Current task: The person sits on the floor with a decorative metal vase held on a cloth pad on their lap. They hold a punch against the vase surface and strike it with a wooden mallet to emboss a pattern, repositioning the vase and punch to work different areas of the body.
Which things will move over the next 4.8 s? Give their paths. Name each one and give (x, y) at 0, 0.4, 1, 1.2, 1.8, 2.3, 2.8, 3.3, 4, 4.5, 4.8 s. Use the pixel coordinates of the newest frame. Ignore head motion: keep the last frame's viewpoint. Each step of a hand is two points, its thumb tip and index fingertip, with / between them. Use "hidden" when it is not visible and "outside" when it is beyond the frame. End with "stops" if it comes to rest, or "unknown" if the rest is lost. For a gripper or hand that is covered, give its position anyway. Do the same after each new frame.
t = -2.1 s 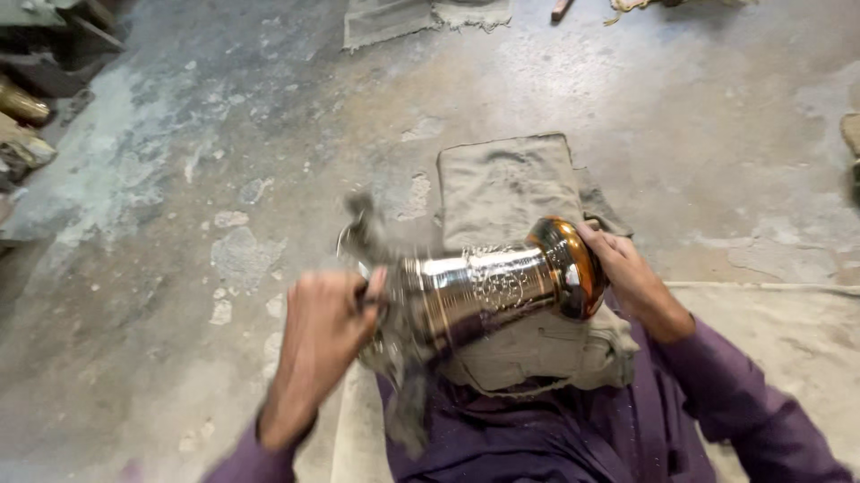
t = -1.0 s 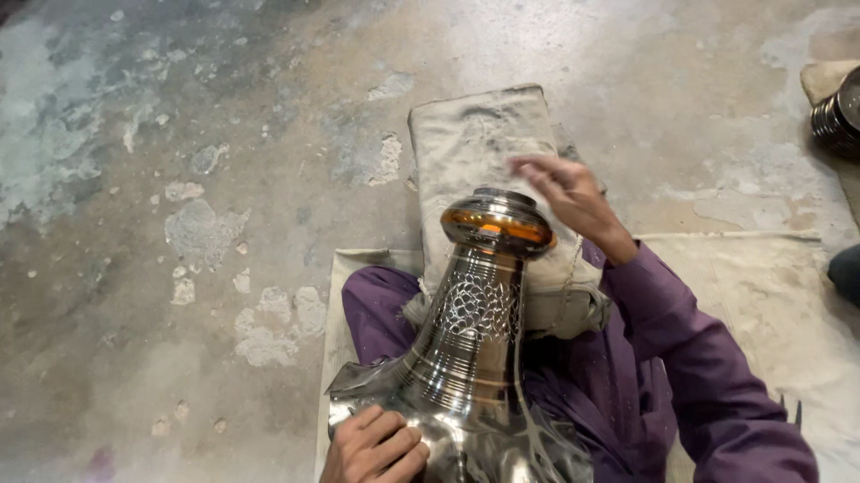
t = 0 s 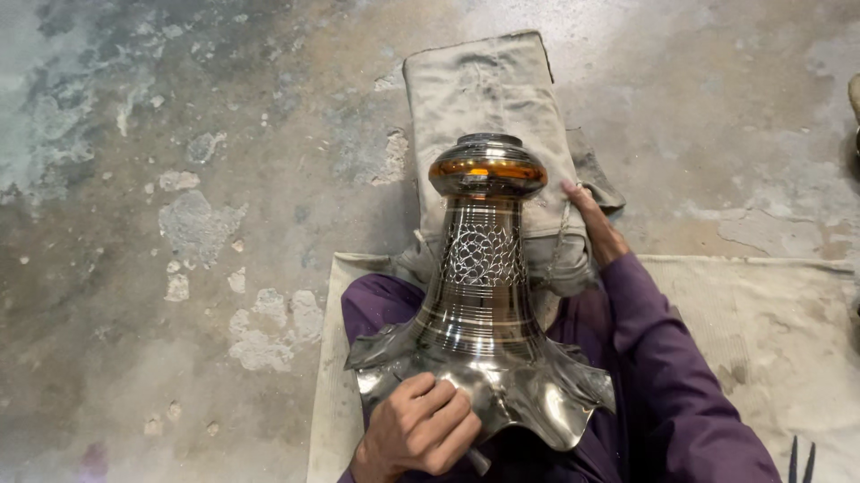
engraved metal vase with amber band: (481, 295) (487, 341) (482, 333) (484, 329) (476, 365) (481, 373) stops
grey cloth pad: (492, 154) (505, 200) stops
small metal punch: (473, 456) (474, 474) outside outside (407, 423) (348, 362) (468, 329) (484, 332) (506, 352) (517, 347) (520, 349)
flat wooden mallet: hidden hidden hidden hidden hidden hidden hidden hidden (767, 310) (672, 304) (626, 272)
left hand: (467, 419)/(452, 420) (488, 473)/(476, 472) (475, 451)/(468, 453) (483, 453)/(476, 454) outside (361, 364)/(375, 345) (482, 357)/(459, 303) (496, 367)/(478, 309) (506, 376)/(506, 328) (508, 375)/(516, 325) (507, 375)/(517, 327)
right hand: (551, 164)/(556, 163) (504, 263)/(522, 183) (561, 313)/(556, 266) (550, 363)/(536, 318) (566, 455)/(553, 392) (622, 354)/(642, 311) (646, 384)/(667, 361) (653, 377)/(657, 355) (710, 367)/(737, 358) (641, 376)/(650, 345) (643, 359)/(654, 342)

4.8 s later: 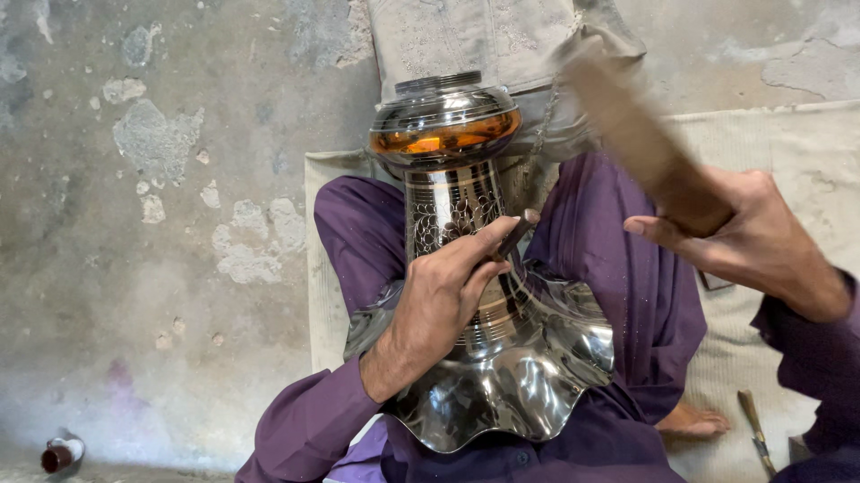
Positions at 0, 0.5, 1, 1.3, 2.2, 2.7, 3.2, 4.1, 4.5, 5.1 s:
small metal punch: (515, 237) (508, 233) (510, 239) (513, 244) (510, 246) (512, 255) (514, 252) (525, 245) (516, 246) (517, 244)
flat wooden mallet: (642, 145) (584, 166) (565, 189) (570, 199) (622, 153) (633, 169) (639, 176) (655, 175) (604, 208) (725, 116)
left hand: (502, 266)/(511, 214) (499, 264)/(503, 212) (501, 267)/(503, 218) (503, 276)/(504, 226) (500, 278)/(502, 232) (500, 283)/(505, 239) (504, 281)/(502, 235) (508, 279)/(520, 222) (507, 275)/(513, 222) (505, 275)/(507, 225)
right hand: (655, 240)/(669, 220) (643, 231)/(638, 196) (634, 231)/(633, 194) (659, 229)/(655, 185) (674, 245)/(653, 177) (672, 249)/(673, 172) (677, 243)/(669, 186) (692, 242)/(688, 174) (686, 235)/(684, 166) (688, 230)/(682, 166)

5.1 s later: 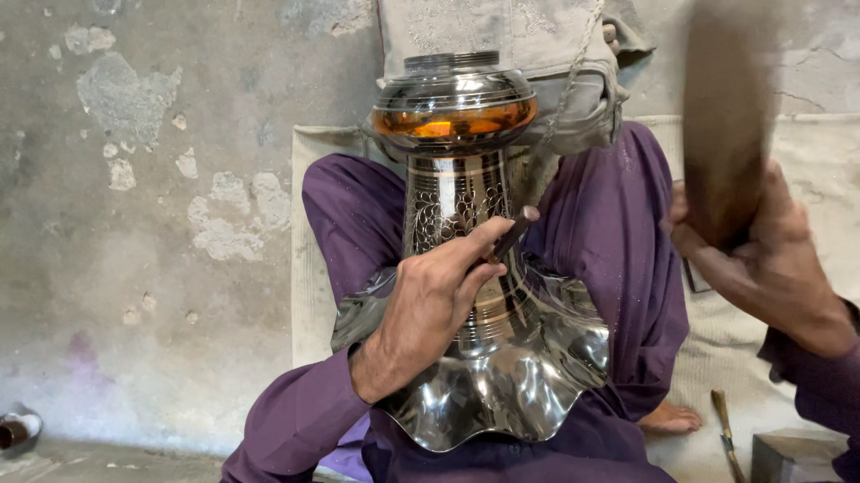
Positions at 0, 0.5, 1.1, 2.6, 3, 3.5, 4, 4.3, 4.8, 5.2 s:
small metal punch: (512, 236) (512, 242) (527, 237) (528, 236) (528, 243) (539, 237) (536, 241) (537, 239) (534, 243) (532, 248)
flat wooden mallet: (727, 121) (733, 143) (595, 207) (788, 108) (652, 193) (627, 182) (639, 199) (653, 188) (654, 194) (670, 204)
left hand: (497, 267)/(504, 217) (498, 275)/(505, 224) (505, 271)/(525, 217) (509, 268)/(519, 220) (512, 275)/(521, 224) (514, 272)/(532, 214) (518, 271)/(534, 215) (516, 270)/(533, 217) (513, 276)/(528, 224) (514, 275)/(528, 222)
right hand: (679, 232)/(680, 167) (685, 243)/(679, 177) (683, 254)/(660, 187) (712, 224)/(704, 179) (720, 228)/(717, 185) (724, 237)/(704, 173) (744, 228)/(727, 162) (740, 220)/(741, 170) (751, 222)/(744, 180) (762, 223)/(741, 152)

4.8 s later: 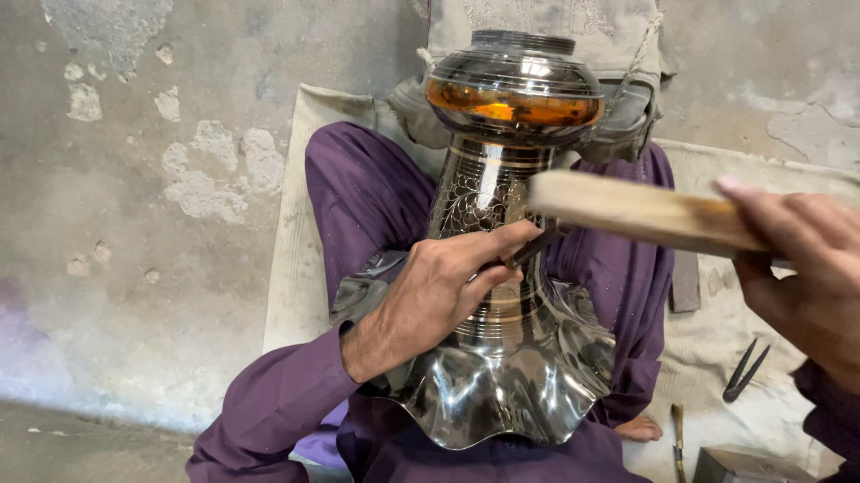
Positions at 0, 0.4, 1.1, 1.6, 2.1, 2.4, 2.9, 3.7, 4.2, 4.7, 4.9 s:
flat wooden mallet: (648, 215) (662, 226) (778, 173) (816, 183) (824, 200) (664, 204) (712, 216) (812, 165) (715, 209) (827, 161) (684, 212)
right hand: (731, 253)/(734, 213) (742, 256)/(739, 187) (742, 260)/(745, 194) (730, 245)/(730, 193) (749, 245)/(750, 193) (743, 244)/(724, 180) (752, 246)/(765, 209) (743, 245)/(729, 203) (758, 238)/(734, 179) (747, 233)/(751, 213) (745, 232)/(731, 186)

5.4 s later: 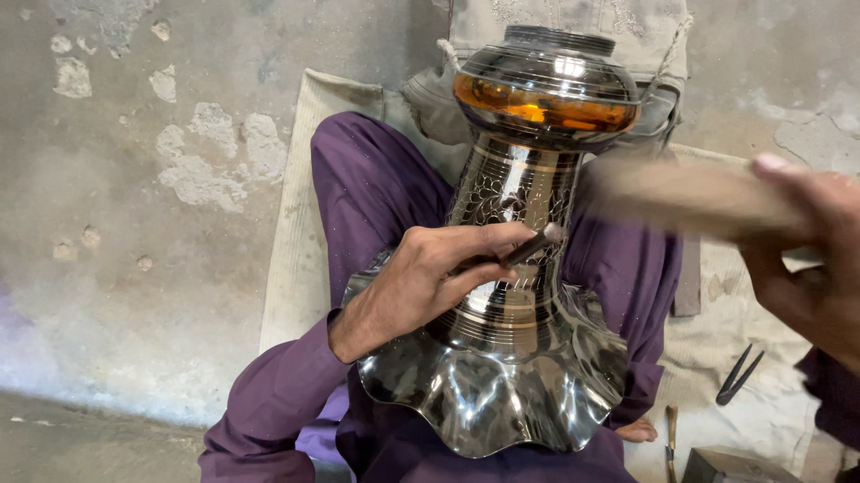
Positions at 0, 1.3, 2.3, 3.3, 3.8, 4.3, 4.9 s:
small metal punch: (529, 247) (528, 255) (514, 251) (510, 255) (501, 247) (488, 251) (323, 232)
flat wooden mallet: (699, 201) (824, 161) (771, 143) (806, 152) (748, 144) (721, 127) (626, 242)
left hand: (506, 272)/(527, 228) (503, 273)/(533, 238) (496, 277)/(512, 236) (491, 277)/(515, 240) (483, 272)/(500, 235) (479, 278)/(490, 242) (353, 221)/(321, 184)
right hand: (752, 224)/(731, 170) (751, 241)/(750, 182) (753, 225)/(704, 176) (747, 235)/(735, 163) (722, 219)/(703, 160) (716, 218)/(670, 169) (617, 324)/(594, 241)

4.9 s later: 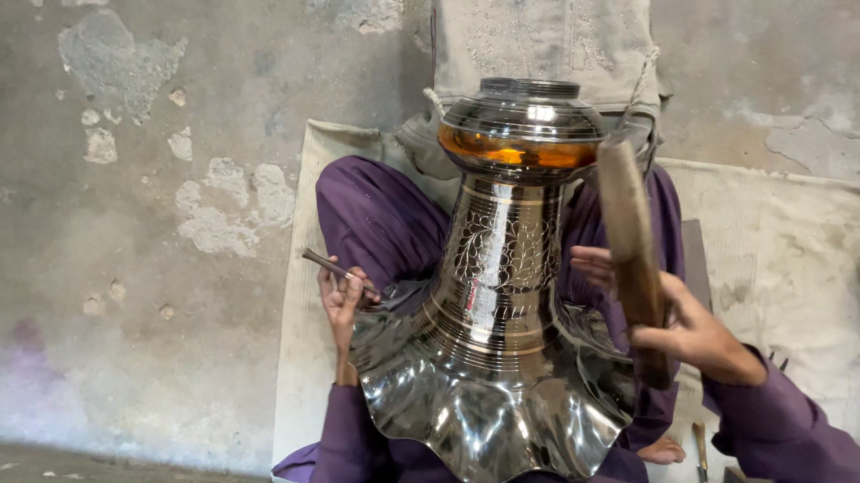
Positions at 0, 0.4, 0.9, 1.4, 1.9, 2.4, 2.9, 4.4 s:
engraved metal vase with amber band: (501, 279) (498, 279) (497, 291) (476, 302) stops
small metal punch: (333, 268) (329, 268) (312, 427) (351, 387) (462, 279) (527, 290) (541, 288) (541, 299)
flat wooden mallet: (632, 258) (610, 261) (578, 243) (540, 260) (699, 273) (648, 205) (586, 228) (656, 257)
left hand: (362, 256)/(329, 223) (350, 261)/(326, 225) (363, 406)/(314, 390) (372, 393)/(348, 363) (465, 310)/(463, 246) (511, 315)/(529, 266) (513, 318)/(538, 270) (512, 326)/(537, 279)
right hand: (632, 341)/(600, 259) (620, 342)/(573, 279) (590, 320)/(560, 289) (555, 332)/(518, 292) (584, 292)/(591, 283) (606, 298)/(627, 260) (616, 292)/(633, 236) (656, 306)/(678, 256)

